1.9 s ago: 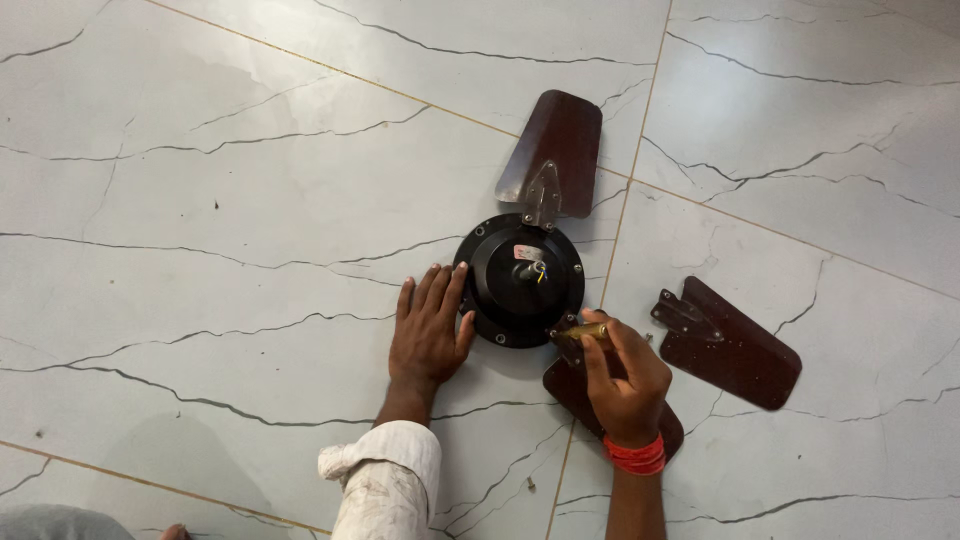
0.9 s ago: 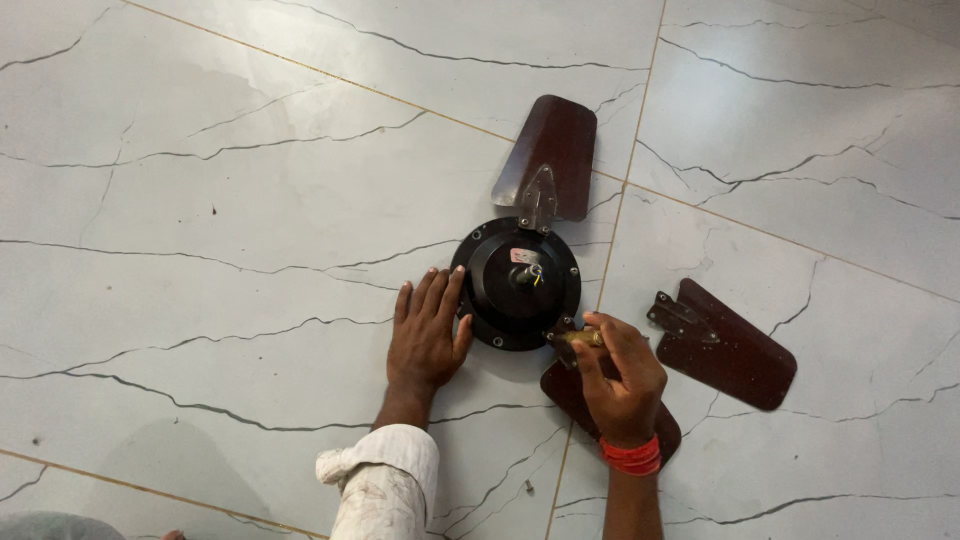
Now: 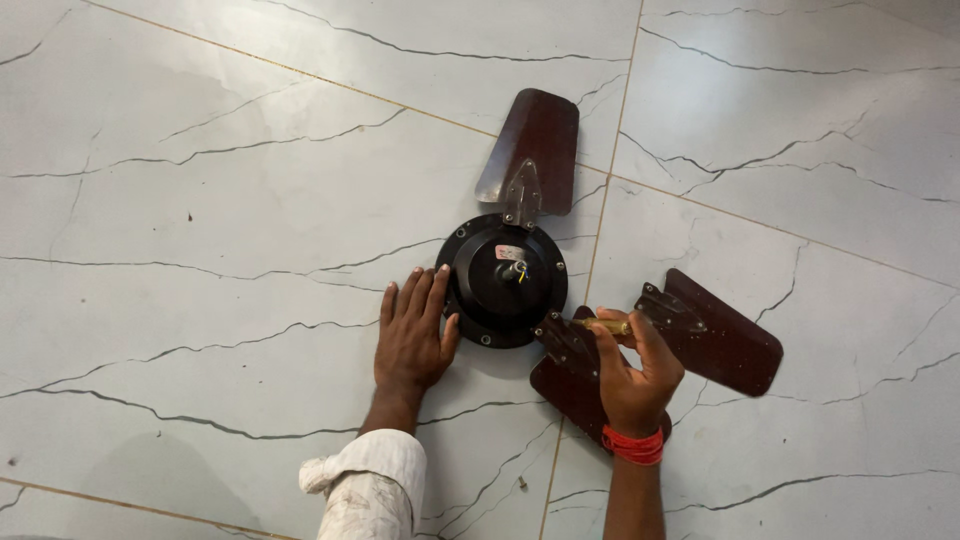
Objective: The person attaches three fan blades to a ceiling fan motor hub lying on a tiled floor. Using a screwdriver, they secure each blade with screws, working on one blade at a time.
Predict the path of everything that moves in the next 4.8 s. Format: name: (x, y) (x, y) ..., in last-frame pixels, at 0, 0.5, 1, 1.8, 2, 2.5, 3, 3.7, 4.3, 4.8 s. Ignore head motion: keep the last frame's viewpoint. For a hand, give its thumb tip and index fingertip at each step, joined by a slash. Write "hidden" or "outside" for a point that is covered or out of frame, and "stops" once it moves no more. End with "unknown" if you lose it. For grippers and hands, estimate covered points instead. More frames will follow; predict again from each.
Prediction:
yellow screwdriver: (598, 324) (590, 323) (589, 322) (586, 316) (585, 316) (590, 315) (593, 314) (593, 317) (583, 322) (658, 321)
right hand: (600, 326)/(625, 305) (585, 327)/(610, 304) (586, 325)/(604, 305) (586, 320)/(604, 296) (583, 317)/(598, 308) (595, 317)/(606, 299) (591, 315)/(609, 304) (587, 314)/(613, 308) (589, 319)/(602, 305) (652, 317)/(671, 292)

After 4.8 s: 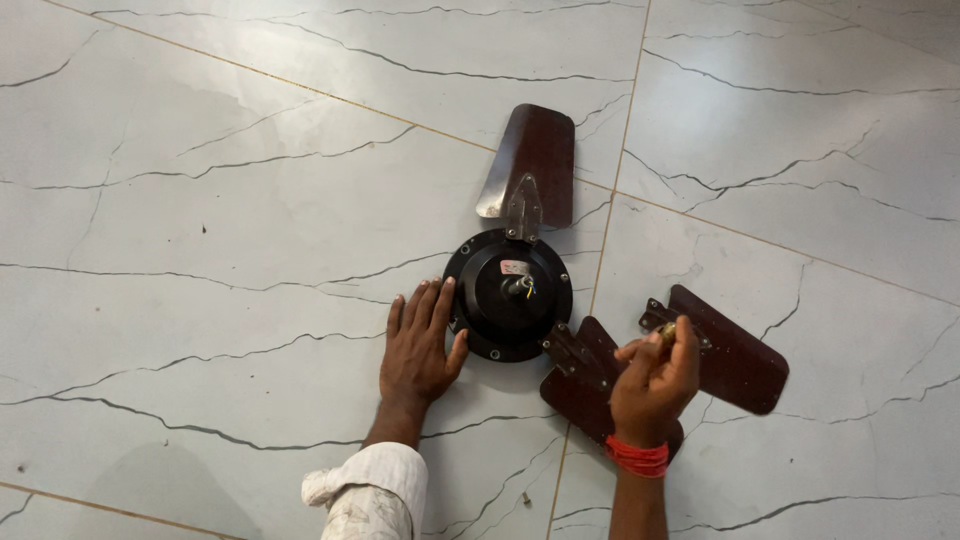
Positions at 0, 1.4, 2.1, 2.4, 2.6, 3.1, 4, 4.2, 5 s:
yellow screwdriver: (660, 337) (641, 362) (641, 362) (640, 362) (641, 362) (643, 360) (656, 333) (619, 353) (565, 340)
right hand: (654, 333)/(673, 309) (626, 361)/(628, 365) (625, 358)/(627, 360) (627, 358)/(629, 361) (627, 357)/(631, 358) (628, 358)/(632, 350) (631, 335)/(646, 341) (582, 356)/(613, 335) (558, 348)/(567, 334)

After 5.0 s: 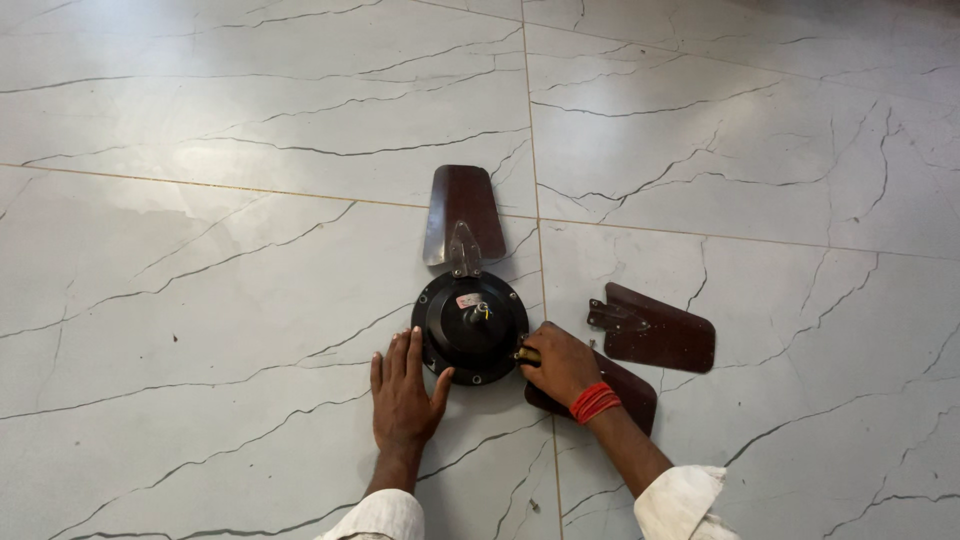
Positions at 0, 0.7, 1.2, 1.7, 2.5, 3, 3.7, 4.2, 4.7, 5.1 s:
yellow screwdriver: (528, 357) (527, 324) (517, 299) (555, 300) (559, 397) (550, 389) (569, 367) (572, 363) (557, 355) (605, 343)
small metal screw: hidden (548, 389) (548, 389) (548, 389) (545, 395) (537, 383) (550, 350) (556, 349) (561, 349) (565, 349)
right hand: (524, 365)/(528, 352) (535, 319)/(531, 316) (532, 300)/(518, 293) (547, 305)/(550, 289) (545, 400)/(545, 392) (539, 390)/(536, 392) (546, 363)/(559, 374) (569, 363)/(558, 351) (558, 361)/(546, 346) (581, 350)/(589, 345)

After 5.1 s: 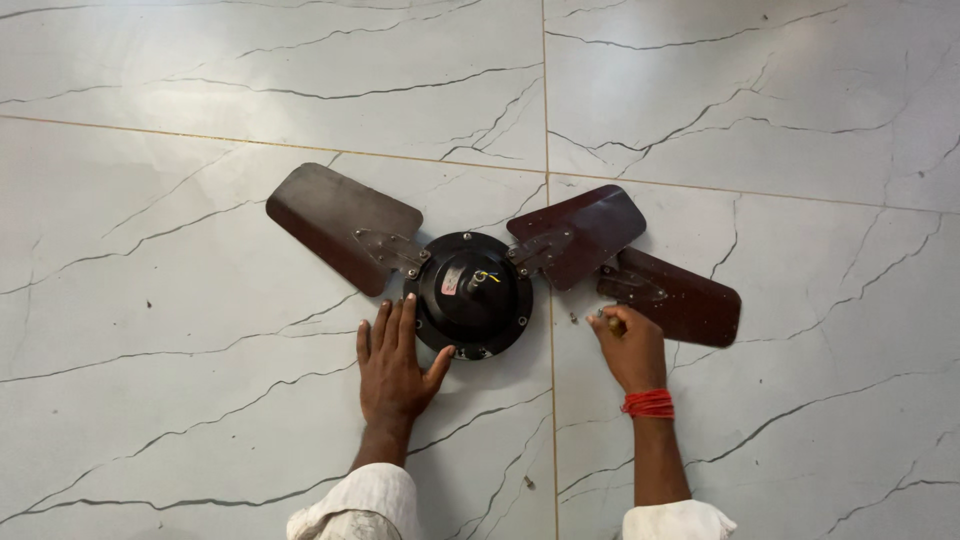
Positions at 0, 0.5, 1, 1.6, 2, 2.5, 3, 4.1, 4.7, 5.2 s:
yellow screwdriver: (614, 322) (594, 391) (594, 391) hidden hidden hidden hidden hidden hidden hidden
small metal screw: (573, 318) (579, 313) (554, 318) (520, 325) stops
right hand: (590, 320)/(600, 314) (577, 316)/(582, 306) (579, 317)/(576, 313) (519, 325)/(526, 324) (522, 325)/(526, 326) (518, 324)/(524, 327) (520, 322)/(526, 328) (516, 325)/(521, 328) (521, 323)/(525, 329) (534, 323)/(551, 318)

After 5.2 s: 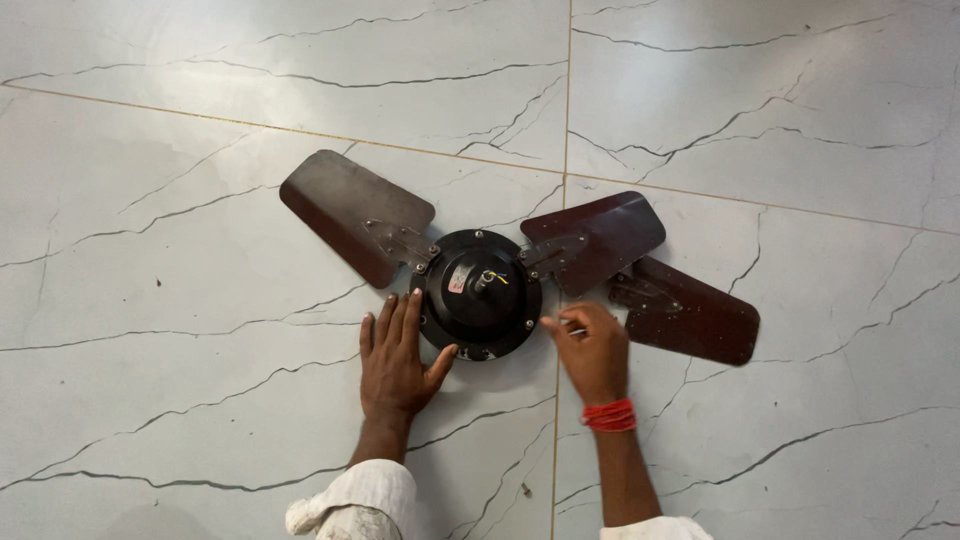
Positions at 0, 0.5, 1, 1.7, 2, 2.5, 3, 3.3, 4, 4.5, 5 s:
yellow screwdriver: hidden (587, 360) (569, 309) (562, 313) (561, 312) (557, 313) (557, 313) (555, 312) (569, 315) (545, 325) (534, 318)
right hand: (543, 325)/(562, 320) (578, 349)/(586, 338) (565, 315)/(580, 289) (558, 318)/(572, 288) (559, 317)/(571, 289) (547, 320)/(561, 295) (548, 316)/(568, 294) (545, 318)/(564, 293) (560, 320)/(576, 289) (533, 328)/(541, 303) (534, 330)/(536, 297)

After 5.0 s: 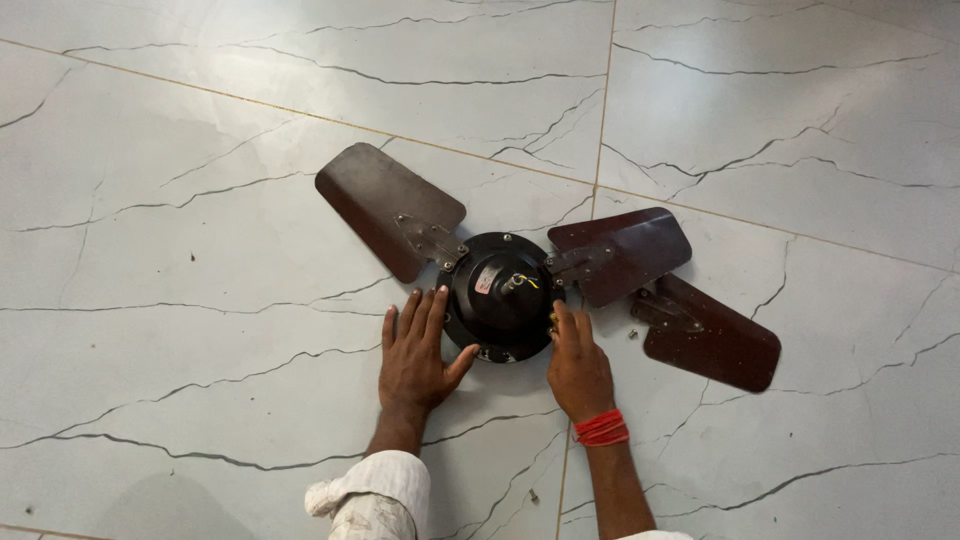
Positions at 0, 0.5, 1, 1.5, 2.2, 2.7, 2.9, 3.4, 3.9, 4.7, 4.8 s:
yellow screwdriver: (555, 326) (565, 333) (559, 331) (569, 339) (564, 335) (597, 323) (592, 323) (587, 324) stops
right hand: (554, 337)/(558, 304) (556, 334)/(567, 306) (549, 337)/(565, 309) (551, 339)/(562, 319) (548, 334)/(557, 319) (597, 318)/(599, 314) (597, 322)/(597, 316) (589, 321)/(588, 317) (588, 321)/(587, 318) (575, 330)/(597, 299) (576, 331)/(597, 302)

